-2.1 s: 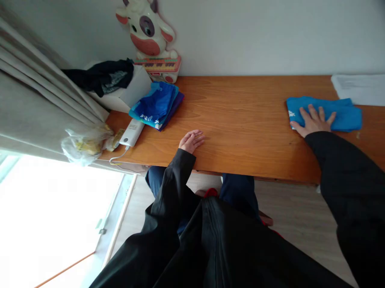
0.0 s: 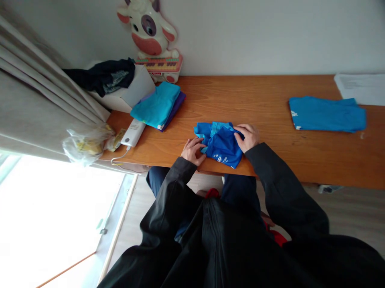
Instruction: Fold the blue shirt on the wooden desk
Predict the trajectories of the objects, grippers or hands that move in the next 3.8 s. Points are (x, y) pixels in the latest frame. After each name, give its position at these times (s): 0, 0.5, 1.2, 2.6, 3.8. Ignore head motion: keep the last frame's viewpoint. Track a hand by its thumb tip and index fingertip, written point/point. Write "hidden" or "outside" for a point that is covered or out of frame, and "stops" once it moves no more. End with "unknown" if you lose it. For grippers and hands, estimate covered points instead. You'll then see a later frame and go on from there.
royal blue Yantai Marathon T-shirt: (220, 144) (220, 145) (220, 146) (223, 149) (228, 157)
left hand: (204, 156)/(206, 148) (204, 155)/(205, 150) (206, 155)/(205, 154) (213, 165)/(207, 157) (225, 151)/(244, 143)
right hand: (235, 133)/(233, 129) (233, 134)/(234, 133) (231, 140)/(230, 134) (240, 137)/(241, 135) (259, 162)/(258, 166)

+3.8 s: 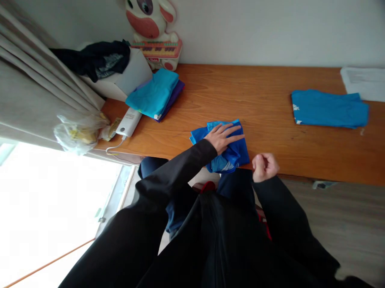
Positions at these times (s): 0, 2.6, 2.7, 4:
royal blue Yantai Marathon T-shirt: (225, 149) (256, 152) (253, 142) (235, 153)
left hand: (222, 143)/(242, 136) (209, 95)/(210, 84) (204, 97)/(207, 84) (213, 146)/(211, 131)
right hand: (256, 155)/(256, 159) (350, 85)/(342, 86) (333, 87)/(342, 78) (261, 146)/(267, 134)

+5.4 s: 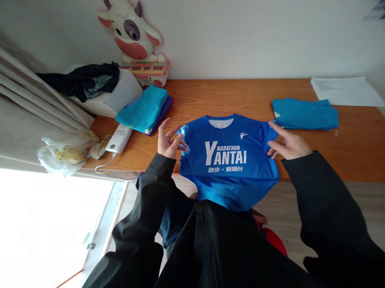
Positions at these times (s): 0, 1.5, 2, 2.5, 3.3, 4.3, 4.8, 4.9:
royal blue Yantai Marathon T-shirt: (227, 160) (225, 159) (225, 143) (223, 139) stops
left hand: (180, 134)/(168, 122) (196, 195)/(195, 191) (179, 142)/(172, 132) (187, 147)/(182, 139) (180, 147)/(177, 140) (183, 149)/(178, 144) stops

